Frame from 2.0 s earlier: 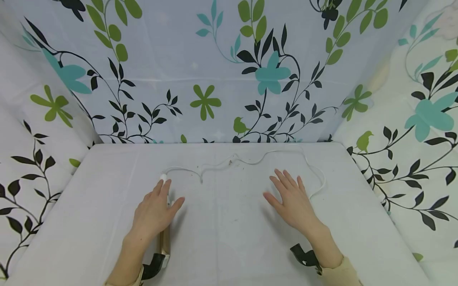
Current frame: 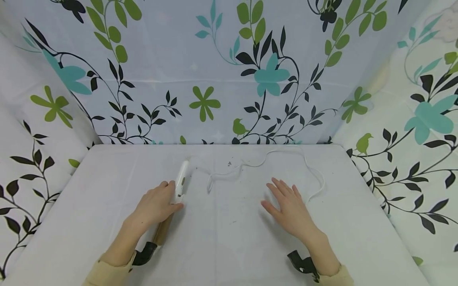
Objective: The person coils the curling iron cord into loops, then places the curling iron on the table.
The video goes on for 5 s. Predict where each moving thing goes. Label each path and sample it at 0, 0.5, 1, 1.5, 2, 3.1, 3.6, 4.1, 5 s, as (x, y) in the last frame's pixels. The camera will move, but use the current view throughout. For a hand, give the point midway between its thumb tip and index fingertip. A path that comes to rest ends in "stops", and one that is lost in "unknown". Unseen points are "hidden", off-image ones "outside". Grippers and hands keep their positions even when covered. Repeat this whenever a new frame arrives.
white and gold corded curling iron: (172, 203) (181, 197) (191, 194) (196, 194) (200, 198) stops
left hand: (175, 200) (184, 190) (196, 194) (201, 194) (208, 198) (205, 195) stops
right hand: (261, 194) (259, 194) (257, 196) (257, 196) (251, 194) (242, 206) (248, 210) (257, 218) (257, 212)

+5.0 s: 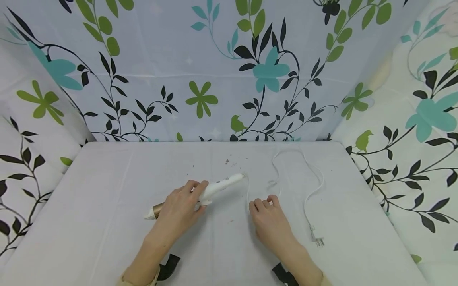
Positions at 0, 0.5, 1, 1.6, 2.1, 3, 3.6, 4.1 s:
white and gold corded curling iron: (195, 196) (195, 204) (198, 212) (200, 215) (201, 212) (197, 204) (191, 200) (192, 200)
left hand: (202, 196) (203, 205) (208, 216) (212, 220) (211, 215) (208, 208) (202, 203) (202, 203)
right hand: (255, 212) (254, 207) (249, 197) (246, 200) (243, 202) (240, 219) (239, 226) (237, 228)

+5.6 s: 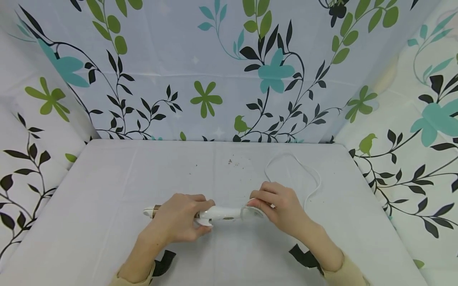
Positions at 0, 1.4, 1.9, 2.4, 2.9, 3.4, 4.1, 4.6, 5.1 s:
white and gold corded curling iron: (202, 213) (202, 207) (199, 202) (196, 202) (193, 199) (193, 200) (202, 209) (205, 219) (204, 217)
left hand: (208, 218) (212, 212) (210, 206) (207, 204) (203, 202) (202, 203) (209, 213) (212, 224) (211, 223)
right hand: (246, 203) (240, 207) (236, 208) (238, 217) (238, 225) (238, 224) (246, 210) (247, 202) (243, 204)

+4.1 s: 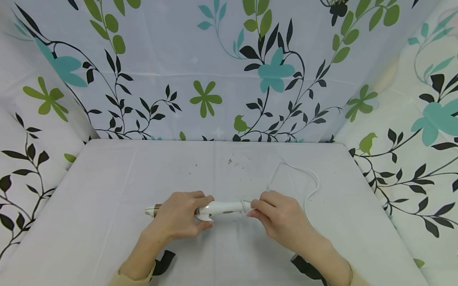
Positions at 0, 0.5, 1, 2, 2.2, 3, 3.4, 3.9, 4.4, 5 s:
white and gold corded curling iron: (202, 209) (205, 219) (204, 217) (200, 207) (200, 206) (198, 204) (192, 202) (192, 203) (194, 209) (199, 217)
left hand: (209, 213) (212, 224) (211, 224) (209, 211) (209, 210) (207, 208) (204, 205) (202, 207) (203, 212) (205, 223)
right hand: (246, 211) (247, 202) (243, 204) (239, 212) (236, 213) (233, 228) (230, 230) (235, 232) (236, 222) (241, 208)

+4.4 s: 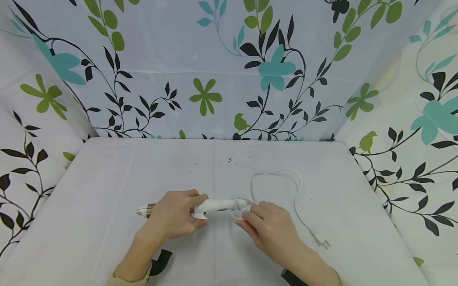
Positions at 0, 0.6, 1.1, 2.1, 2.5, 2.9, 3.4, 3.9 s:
white and gold corded curling iron: (195, 207) (200, 216) (201, 220) (197, 207) (194, 204) (192, 201) (186, 198) (187, 202)
left hand: (203, 211) (206, 222) (208, 230) (207, 212) (206, 206) (203, 204) (197, 199) (197, 205)
right hand: (237, 221) (241, 207) (243, 203) (237, 214) (231, 217) (229, 223) (229, 228) (237, 217)

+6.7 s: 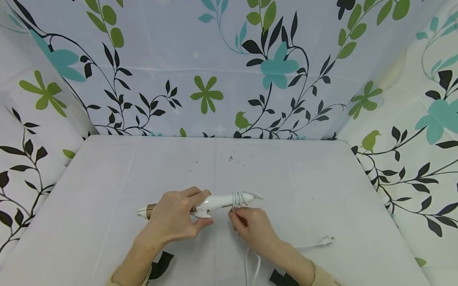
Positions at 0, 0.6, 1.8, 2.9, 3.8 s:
white and gold corded curling iron: (197, 205) (192, 200) (195, 206) (198, 213) (209, 220)
left hand: (208, 209) (203, 203) (205, 209) (206, 218) (216, 227)
right hand: (227, 220) (224, 241) (236, 236) (255, 196) (241, 205)

